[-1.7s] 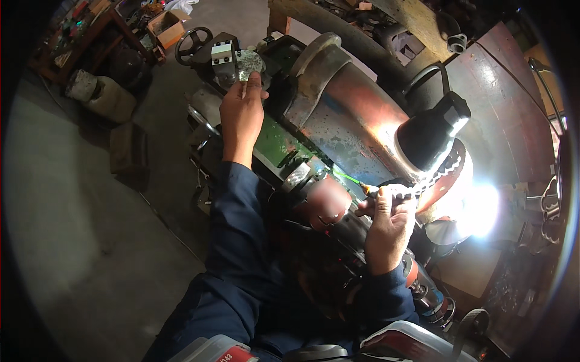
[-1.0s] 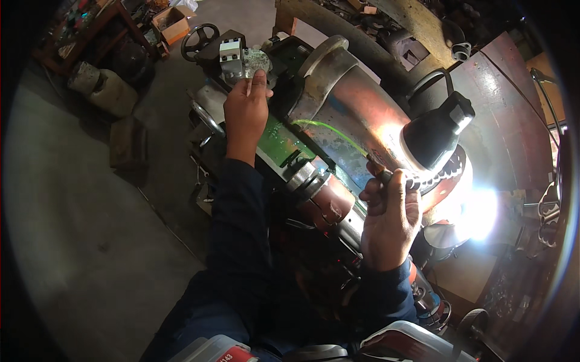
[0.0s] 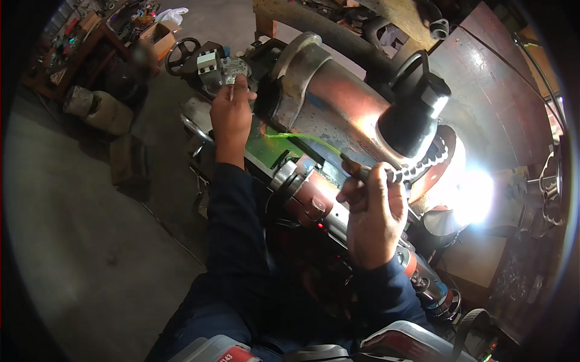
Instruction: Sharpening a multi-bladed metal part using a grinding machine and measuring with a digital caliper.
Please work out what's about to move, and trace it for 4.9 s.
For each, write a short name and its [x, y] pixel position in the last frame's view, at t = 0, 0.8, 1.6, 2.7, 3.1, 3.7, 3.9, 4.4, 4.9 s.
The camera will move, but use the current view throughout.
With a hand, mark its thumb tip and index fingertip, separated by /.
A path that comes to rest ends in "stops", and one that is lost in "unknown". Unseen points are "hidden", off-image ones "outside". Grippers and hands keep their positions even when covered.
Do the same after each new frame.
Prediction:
white segmented coolant hose with orange nozzle: [408, 174] [408, 178] [415, 176] [417, 171] [415, 179] [421, 186] [420, 181] [411, 171] [417, 182]
left hand: [243, 75]/[248, 91] [249, 74]/[252, 92] [255, 75]/[255, 88] [207, 77]/[211, 80] [212, 73]/[214, 77] [257, 68]/[256, 67] [361, 152]/[356, 138] [388, 194]/[380, 181] [388, 210]/[386, 200]
right hand: [379, 170]/[373, 166] [367, 178]/[366, 176] [370, 178]/[374, 179] [395, 161]/[383, 153] [379, 180]/[376, 178] [382, 222]/[407, 203] [379, 294]/[398, 278] [486, 299]/[491, 290] [457, 241]/[459, 230]

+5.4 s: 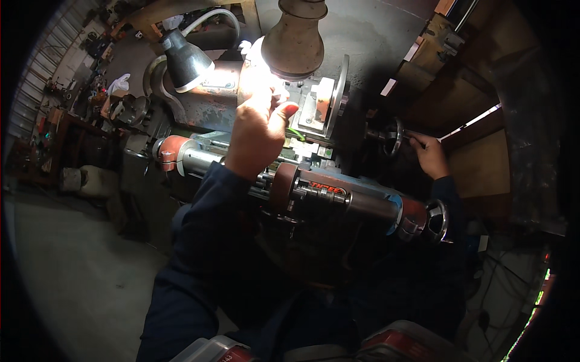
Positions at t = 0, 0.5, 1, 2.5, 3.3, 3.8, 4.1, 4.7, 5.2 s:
white segmented coolant hose with orange nozzle: [252, 68] [260, 63] [258, 65] [257, 70] [257, 69] [261, 75] [259, 75] [256, 75] [264, 69]
left hand: [288, 104]/[283, 95] [302, 94]/[290, 86] [301, 98]/[292, 91] [286, 103]/[283, 102] [289, 103]/[289, 102] [301, 98]/[304, 101] [299, 102]/[300, 104] [297, 100]/[297, 96] [287, 95]/[286, 88]

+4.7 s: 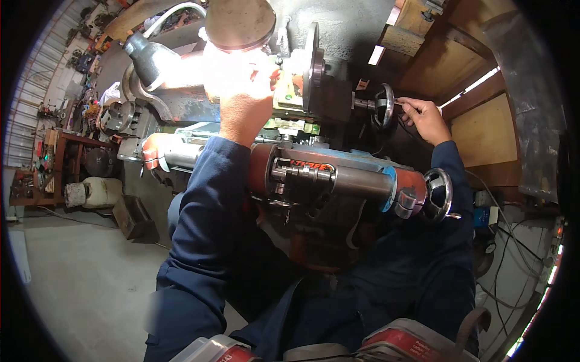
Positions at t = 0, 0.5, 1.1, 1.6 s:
left hand: [272, 76]/[272, 73] [261, 74]/[259, 67] [261, 78]/[260, 69] [268, 71]/[272, 65]

